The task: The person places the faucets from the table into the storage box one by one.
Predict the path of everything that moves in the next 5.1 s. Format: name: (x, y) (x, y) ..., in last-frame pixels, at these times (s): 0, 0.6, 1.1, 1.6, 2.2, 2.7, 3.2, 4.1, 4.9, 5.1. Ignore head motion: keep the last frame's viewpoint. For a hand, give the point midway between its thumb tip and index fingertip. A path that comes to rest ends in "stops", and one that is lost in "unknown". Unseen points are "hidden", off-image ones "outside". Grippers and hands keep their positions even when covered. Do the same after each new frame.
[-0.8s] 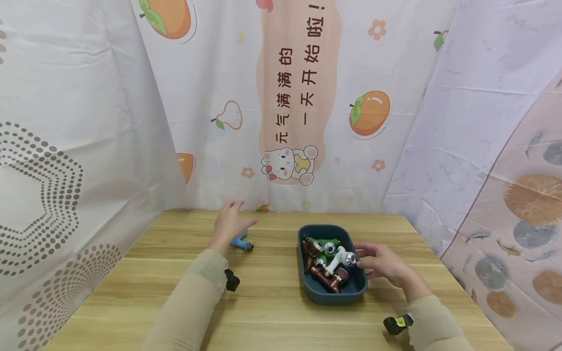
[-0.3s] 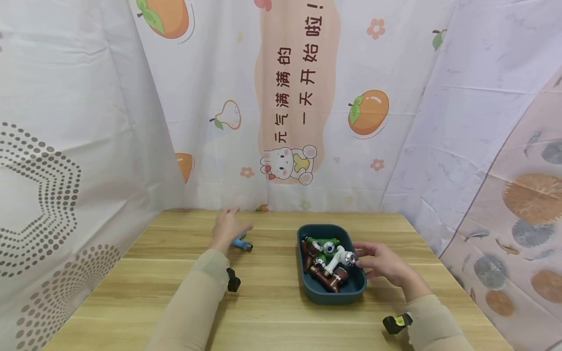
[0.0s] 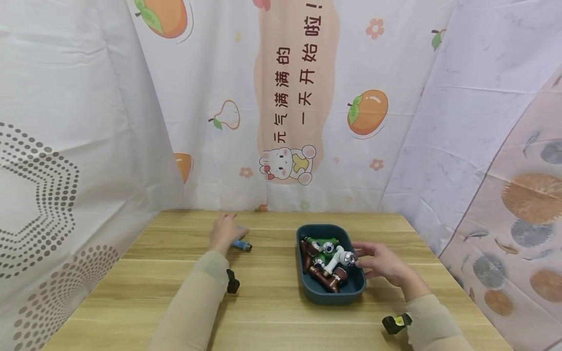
blue faucet: (237, 241) (238, 240) (238, 240) (239, 239) (239, 240) (239, 239) (241, 232) (248, 218) (258, 211) (261, 212)
left hand: (239, 222) (236, 230) (236, 231) (236, 231) (237, 231) (237, 229) (239, 224) (247, 208) (259, 200) (262, 200)

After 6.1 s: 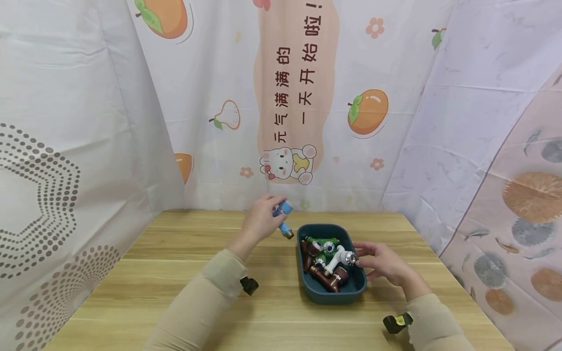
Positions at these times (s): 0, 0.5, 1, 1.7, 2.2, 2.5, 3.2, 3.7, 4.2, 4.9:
blue faucet: (283, 219) (294, 225) (306, 233) (317, 248) (324, 259) (327, 262) (321, 274) stops
left hand: (286, 207) (298, 212) (311, 221) (323, 237) (330, 248) (332, 252) (332, 254) (324, 243) (304, 224) (269, 218)

